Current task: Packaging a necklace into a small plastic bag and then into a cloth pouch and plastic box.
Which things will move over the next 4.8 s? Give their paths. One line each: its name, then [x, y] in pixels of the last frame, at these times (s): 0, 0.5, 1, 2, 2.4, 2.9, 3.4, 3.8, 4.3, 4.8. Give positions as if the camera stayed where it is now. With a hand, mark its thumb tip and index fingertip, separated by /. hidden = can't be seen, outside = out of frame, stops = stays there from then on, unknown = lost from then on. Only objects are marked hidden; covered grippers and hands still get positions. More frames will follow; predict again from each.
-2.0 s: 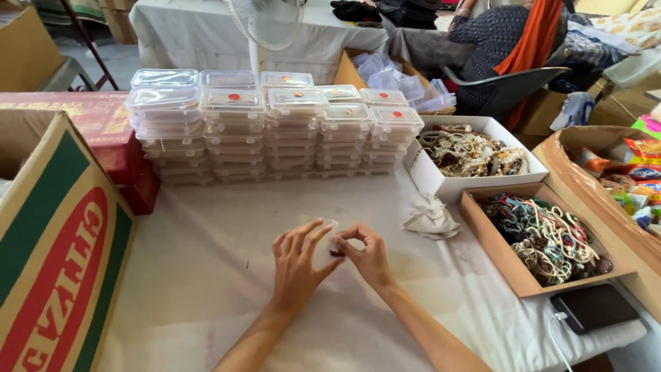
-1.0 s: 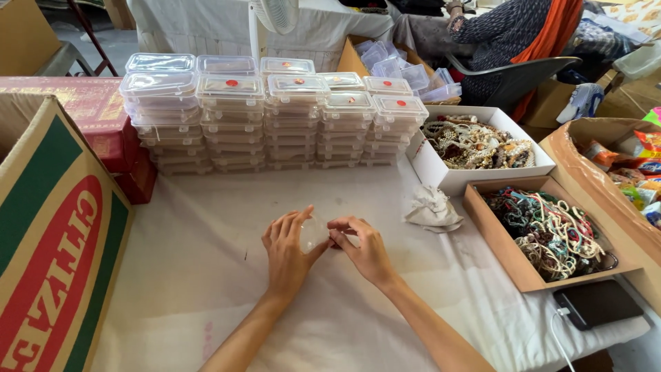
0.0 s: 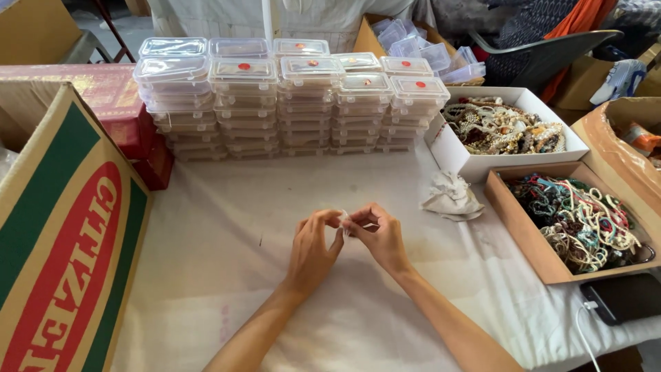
small clear plastic bag: [343, 222] [355, 216] [351, 221] [328, 213] [333, 219] [335, 220] [332, 229] [331, 225] [341, 227] [343, 225]
dark red bead necklace: [348, 234] [362, 228] [363, 233] [349, 227] [348, 224] [348, 221] [345, 225] [344, 222] [346, 225] [349, 228]
left hand: [343, 232]/[339, 214] [355, 240]/[348, 215] [361, 246]/[347, 201] [347, 229]/[322, 193] [346, 238]/[328, 201] [348, 245]/[335, 209] [347, 242]/[331, 211] [348, 235]/[333, 207] [345, 242]/[343, 215] [348, 234]/[344, 218]
right hand: [346, 221]/[352, 218] [357, 216]/[363, 213] [356, 217]/[359, 214] [353, 235]/[349, 229] [357, 233]/[353, 227] [349, 215]/[346, 206] [346, 221]/[346, 211] [349, 220]/[346, 214] [346, 223]/[359, 194] [354, 217]/[363, 205]

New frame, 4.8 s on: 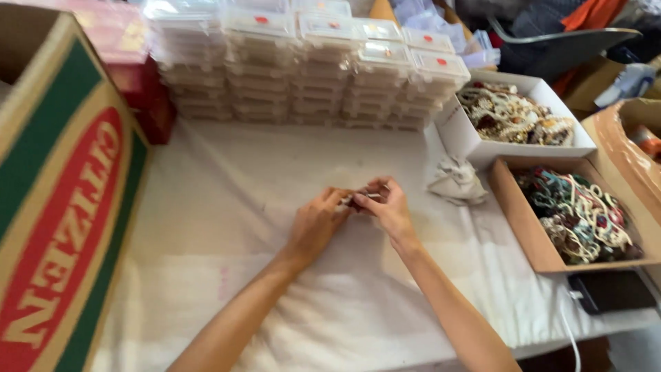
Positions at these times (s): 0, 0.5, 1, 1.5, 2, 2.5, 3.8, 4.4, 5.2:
left hand: [353, 211]/[350, 194] [343, 201]/[343, 192] [345, 206]/[346, 198] [347, 204]/[344, 194] [349, 200]/[346, 197] [339, 192]/[329, 184] [350, 198]/[342, 196] [347, 196]/[342, 193] [347, 196]/[338, 191]
right hand: [359, 195]/[369, 184] [356, 201]/[354, 186] [355, 201]/[359, 190] [358, 197]/[352, 188] [352, 199]/[359, 189] [346, 208]/[348, 197] [360, 197]/[364, 175] [359, 197]/[357, 191] [363, 189]/[358, 184]

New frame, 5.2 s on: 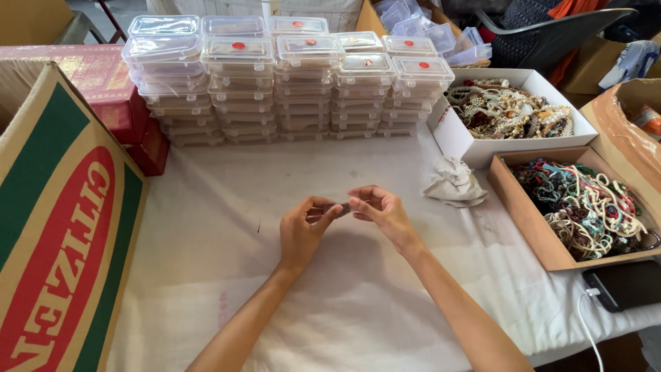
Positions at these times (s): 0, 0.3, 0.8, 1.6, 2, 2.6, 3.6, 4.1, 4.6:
left hand: [339, 207]/[330, 203] [338, 208]/[333, 201] [326, 197]/[327, 195] [330, 203]/[328, 205] [328, 200]/[325, 203] [337, 213]/[337, 208] [341, 228]/[325, 189] outside/[300, 313] unknown
right hand: [355, 198]/[351, 194] [357, 199]/[355, 199] [362, 195]/[360, 196] [357, 201]/[354, 199] [356, 201]/[354, 201] [360, 203]/[355, 195] [355, 230]/[345, 196] [352, 215]/[347, 197] [349, 221]/[347, 203]

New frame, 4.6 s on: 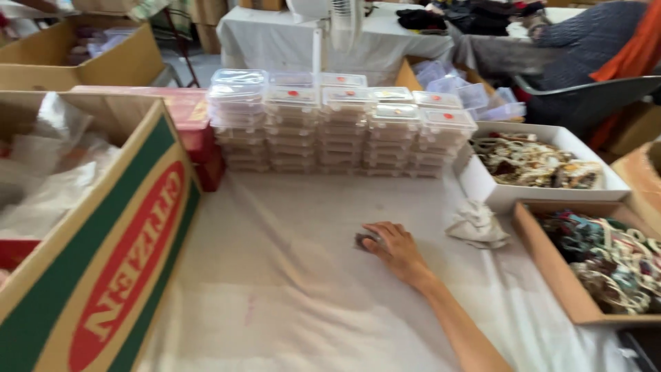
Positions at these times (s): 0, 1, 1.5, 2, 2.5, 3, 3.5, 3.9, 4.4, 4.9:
small clear plastic bag: [366, 240] [363, 237] [363, 241] [360, 241] [356, 242] [363, 253] [380, 226] [385, 215] [345, 242] hidden
dark red bead necklace: [365, 241] [363, 238] [362, 241] [360, 242] [355, 243] [362, 254] [380, 227] [387, 217] hidden hidden
beige drawstring cloth pouch: hidden hidden [21, 227] outside [189, 173] [327, 222] [331, 222] [336, 223] stops
right hand: [366, 242]/[367, 227] [361, 247]/[363, 229] [358, 252]/[361, 233] [355, 251]/[360, 232] [360, 250]/[355, 233] [363, 258]/[363, 230] [378, 233]/[374, 223] [387, 224]/[391, 205] [354, 249]/[352, 242] [356, 256]/[352, 251]

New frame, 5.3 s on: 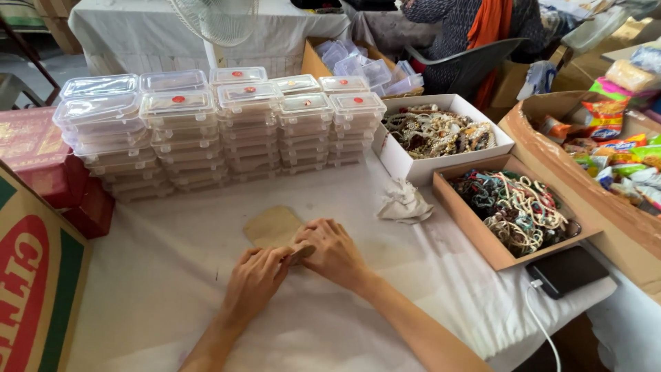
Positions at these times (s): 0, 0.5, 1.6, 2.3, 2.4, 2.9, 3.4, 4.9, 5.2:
beige drawstring cloth pouch: [277, 231] [281, 230] [289, 227] [275, 217] [278, 210] [268, 201] [312, 157] [303, 173] [300, 175]
left hand: [288, 259]/[286, 251] [289, 258]/[285, 256] [273, 245]/[267, 227] [258, 201]/[247, 183] [261, 196]/[251, 179] [256, 181]/[248, 169] [263, 162]/[267, 149] [270, 170]/[273, 154] [284, 179]/[282, 165]
right hand: [299, 258]/[299, 240] [310, 254]/[306, 248] [315, 242]/[307, 225] [291, 209]/[283, 196] [285, 201]/[281, 187] [272, 234]/[271, 188] [317, 155]/[318, 150] [300, 193]/[303, 175] [304, 200]/[305, 182]

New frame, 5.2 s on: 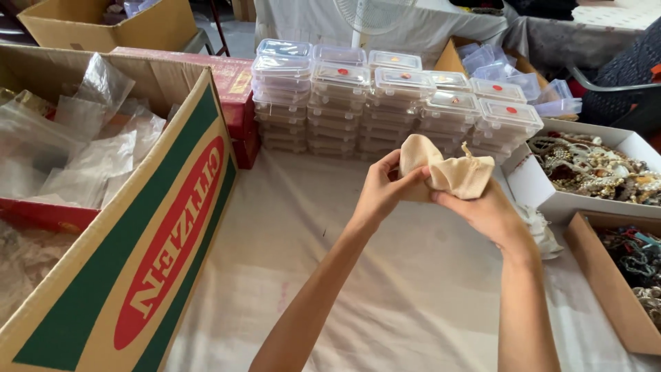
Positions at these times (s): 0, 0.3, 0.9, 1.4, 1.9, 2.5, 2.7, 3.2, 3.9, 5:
beige drawstring cloth pouch: [442, 170] [454, 166] [434, 166] [444, 153] [439, 168] [448, 158] [443, 150] [439, 150] [440, 177] [435, 168]
left hand: [429, 170]/[425, 157] [426, 176]/[402, 138] [439, 202]/[431, 191] [444, 191]/[437, 182] [438, 173]/[435, 162] [442, 185]/[443, 161] [438, 177]/[432, 164] [429, 166]/[427, 162] [421, 175]/[429, 163] [428, 169]/[423, 140]
right hand: [438, 196]/[442, 179] [464, 177]/[468, 166] [462, 172]/[493, 122] [456, 168]/[462, 163] [450, 178]/[451, 158] [472, 167]/[469, 153] [482, 159]/[462, 146] [460, 171]/[464, 162] [461, 175]/[461, 166] [466, 174]/[454, 147]

